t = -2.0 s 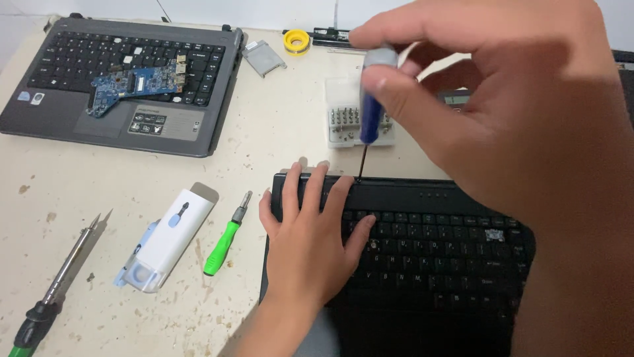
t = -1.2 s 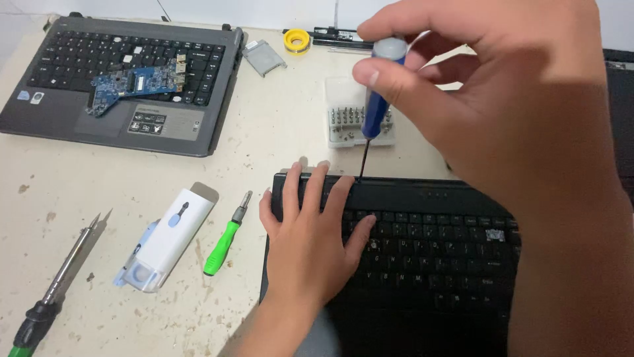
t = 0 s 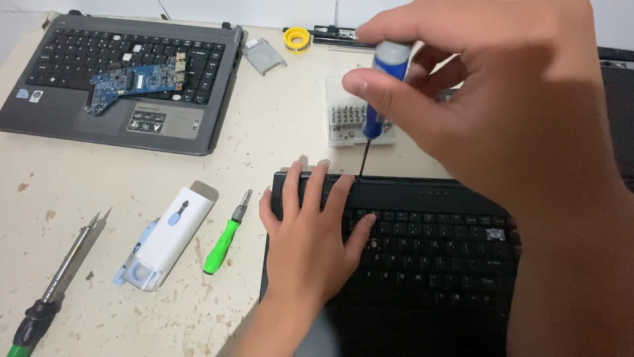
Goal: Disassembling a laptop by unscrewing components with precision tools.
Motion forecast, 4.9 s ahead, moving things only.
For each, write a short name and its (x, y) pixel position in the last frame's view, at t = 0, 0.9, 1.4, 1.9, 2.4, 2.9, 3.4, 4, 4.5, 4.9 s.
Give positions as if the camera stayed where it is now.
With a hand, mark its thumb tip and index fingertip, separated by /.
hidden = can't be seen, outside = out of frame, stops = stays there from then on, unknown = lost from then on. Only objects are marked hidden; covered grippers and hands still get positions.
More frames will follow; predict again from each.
blue-handled screwdriver: (376, 114) (378, 111) (374, 111) (386, 117) (389, 117) (380, 116) (371, 110) (490, 124) (564, 133) (605, 217)
left hand: (370, 217)/(349, 178) (371, 217)/(354, 182) (369, 216)/(355, 182) (369, 216)/(355, 182) (372, 216)/(356, 182) (368, 211)/(354, 181) (369, 212)/(354, 181) (372, 211)/(354, 177) (369, 211)/(355, 173) (370, 214)/(361, 169)
right hand: (376, 44)/(399, 17) (379, 47)/(406, 20) (383, 52)/(411, 26) (371, 53)/(410, 28) (361, 51)/(402, 33) (391, 64)/(440, 55) (385, 55)/(440, 52) unknown

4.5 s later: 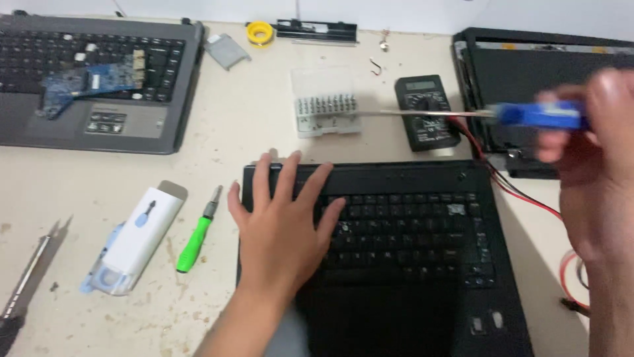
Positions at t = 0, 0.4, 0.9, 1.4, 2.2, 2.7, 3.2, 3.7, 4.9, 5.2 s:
blue-handled screwdriver: (500, 114) (559, 196) (597, 249) (545, 272) (523, 255) stops
green precision screwdriver: (200, 231) (200, 231) (200, 231) (200, 231) (250, 188) (317, 198) (321, 198) (316, 195) (314, 200) (310, 200)
left hand: (340, 200)/(325, 165) (342, 204)/(330, 161) (239, 210)/(205, 186) (225, 219)/(202, 199) (254, 172)/(249, 154) (333, 194)/(333, 174) (333, 199)/(335, 181) (331, 198)/(332, 179) (331, 202)/(332, 186) (330, 200)/(331, 185)

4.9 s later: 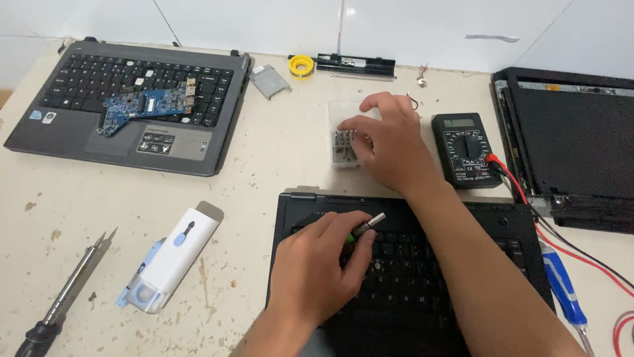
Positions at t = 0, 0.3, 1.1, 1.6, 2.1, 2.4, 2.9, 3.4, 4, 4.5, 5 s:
green precision screwdriver: (352, 238) (351, 238) (349, 238) (340, 238) (338, 236) (340, 237) (340, 237) (340, 227) stops
small metal screwdriver bit: hidden hidden (345, 120) (382, 191) (369, 202) (371, 205) (368, 207) (371, 198) (376, 193) (371, 190) (401, 161)
left hand: (364, 237)/(366, 220) (365, 236)/(366, 219) (363, 235)/(365, 217) (356, 224)/(352, 206) (354, 223)/(353, 209) (356, 225)/(357, 210) (355, 227)/(357, 205) (357, 233)/(348, 205) (358, 224)/(350, 203) (347, 223)/(346, 205) (349, 222)/(348, 211)
right hand: (360, 137)/(344, 135) (347, 128)/(343, 129) (352, 101)/(353, 105) (392, 172)/(384, 194) (378, 187)/(381, 207) (377, 190)/(385, 210) (375, 195)/(378, 208) (379, 188)/(374, 197) (370, 207)/(356, 200) (369, 206)/(352, 197) (397, 175)/(383, 167)

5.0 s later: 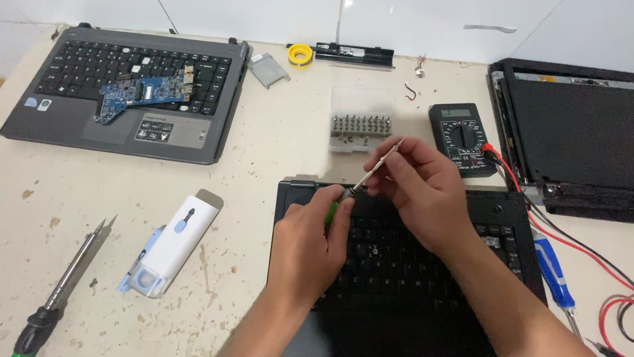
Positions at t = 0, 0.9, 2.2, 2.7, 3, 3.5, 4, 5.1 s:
small metal screwdriver bit: (397, 145) (416, 133) (369, 172) (386, 155) (408, 138) (412, 133) (395, 149) (384, 162)
right hand: (393, 158)/(379, 150) (411, 143)/(398, 132) (365, 187)/(350, 184) (380, 169)/(366, 162) (403, 152)/(389, 143) (407, 147)/(392, 134) (389, 165)/(374, 152) (380, 174)/(365, 166)

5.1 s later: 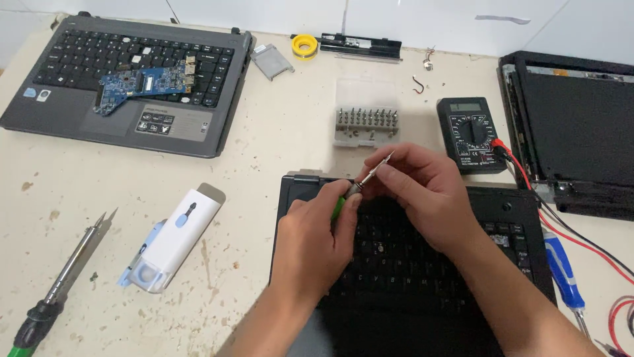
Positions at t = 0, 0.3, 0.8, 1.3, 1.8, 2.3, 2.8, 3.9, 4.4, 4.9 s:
green precision screwdriver: (342, 202) (341, 203) (334, 198) (337, 176) (431, 147) (416, 156) (417, 154) (422, 253) (371, 174) (426, 140)
small metal screwdriver bit: (388, 158) (387, 158) (373, 151) (268, 171) (378, 162) (372, 177) (373, 177) (374, 209) (317, 190) (382, 169)
left hand: (353, 200)/(349, 187) (352, 199)/(351, 185) (347, 196)/(344, 177) (334, 184)/(336, 164) (358, 217)/(360, 188) (359, 215)/(361, 187) (360, 215)/(362, 186) (386, 235)/(393, 201) (337, 190)/(335, 183) (358, 213)/(362, 185)
right hand: (385, 171)/(369, 162) (385, 174)/(367, 165) (429, 136)/(411, 116) (369, 198)/(366, 165) (456, 128)/(453, 125) (427, 139)/(428, 133) (426, 137)/(429, 120) (412, 151)/(402, 134) (417, 142)/(402, 141) (438, 135)/(447, 110)

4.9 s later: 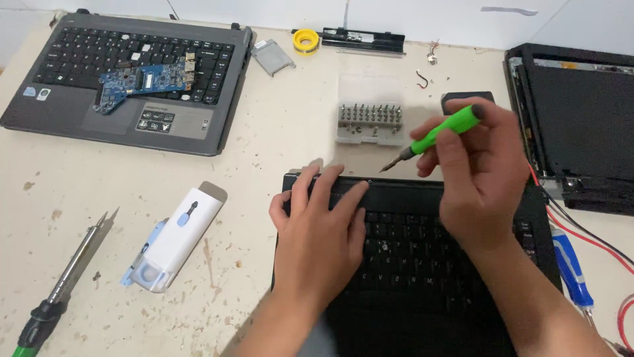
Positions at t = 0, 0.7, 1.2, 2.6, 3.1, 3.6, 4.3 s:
green precision screwdriver: (432, 139) (411, 148) (415, 144) (412, 152) (406, 159) (412, 156) (402, 156)
small metal screwdriver bit: (385, 169) (374, 178) stops
right hand: (444, 134)/(454, 107) (418, 146)/(428, 114) (420, 146)/(444, 100) (422, 144)/(446, 121) (415, 145)/(430, 130) (425, 149)/(432, 124) (399, 153)/(413, 129)

